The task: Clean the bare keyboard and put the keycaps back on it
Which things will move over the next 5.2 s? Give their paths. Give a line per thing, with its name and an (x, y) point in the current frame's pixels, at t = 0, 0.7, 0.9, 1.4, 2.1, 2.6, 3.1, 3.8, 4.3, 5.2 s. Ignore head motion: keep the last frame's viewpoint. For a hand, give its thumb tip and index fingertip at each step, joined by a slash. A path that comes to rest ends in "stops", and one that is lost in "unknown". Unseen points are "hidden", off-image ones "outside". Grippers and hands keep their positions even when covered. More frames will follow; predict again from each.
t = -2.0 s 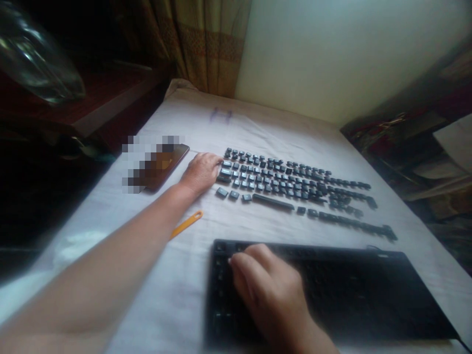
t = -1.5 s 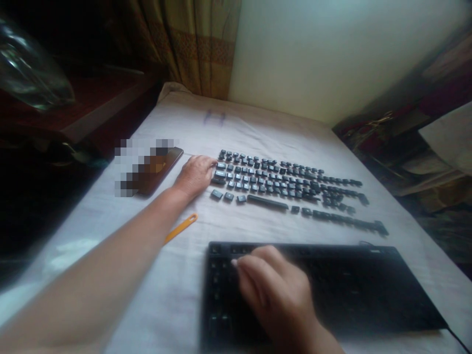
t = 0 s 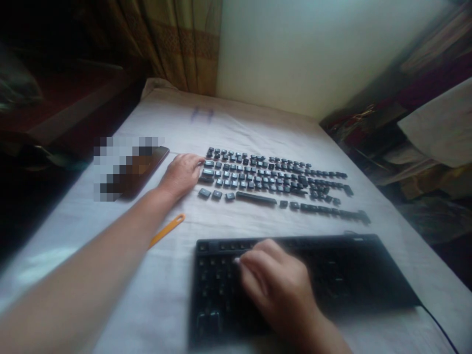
small white cleaning wipe: (237, 261) (234, 259) (234, 260) (248, 260) (245, 257) (248, 253) (256, 255) (254, 254) (273, 248) (263, 255)
right hand: (251, 259)/(244, 269) (246, 257)/(239, 269) (244, 258)/(238, 270) (261, 258)/(255, 269) (255, 256)/(249, 267) (261, 251)/(254, 260) (268, 256)/(262, 266) (265, 255)/(258, 264) (283, 249)/(277, 258) (273, 255)/(267, 265)

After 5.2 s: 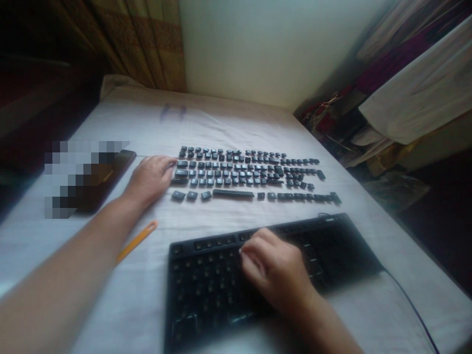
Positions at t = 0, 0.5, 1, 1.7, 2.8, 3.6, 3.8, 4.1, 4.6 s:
small white cleaning wipe: (240, 252) (258, 247) (250, 248) (249, 246) (258, 244) (258, 245) (262, 243) (279, 236) (267, 242)
right hand: (250, 250)/(245, 260) (267, 244)/(262, 255) (260, 247)/(256, 257) (259, 245)/(253, 255) (268, 244)/(262, 252) (267, 245)/(262, 253) (274, 241)/(268, 249) (289, 235)/(284, 243) (276, 242)/(271, 249)

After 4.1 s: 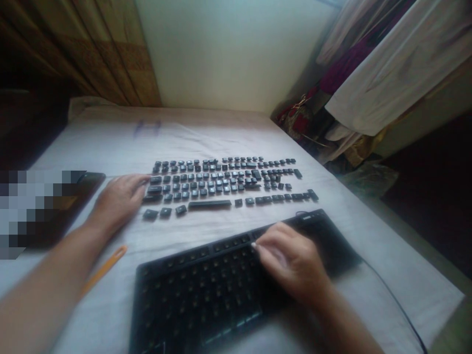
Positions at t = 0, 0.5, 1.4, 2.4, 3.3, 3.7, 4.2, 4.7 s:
small white cleaning wipe: (254, 245) (243, 252) (243, 252) (253, 250) (254, 250) (264, 239) (262, 246) (261, 246)
right hand: (263, 243)/(258, 251) (253, 251)/(248, 259) (252, 251)/(247, 260) (260, 248)/(257, 255) (260, 248)/(257, 256) (271, 238)/(266, 246) (269, 243)/(268, 252) (269, 245)/(266, 253)

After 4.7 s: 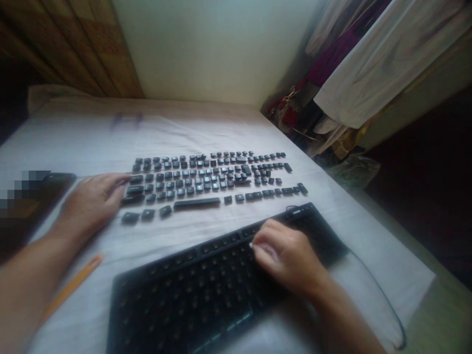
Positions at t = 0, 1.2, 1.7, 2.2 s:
small white cleaning wipe: (251, 245) (264, 236) (259, 241) (259, 241)
right hand: (259, 243)/(256, 251) (271, 232)/(269, 242) (265, 238)/(263, 245) (266, 238)/(263, 245)

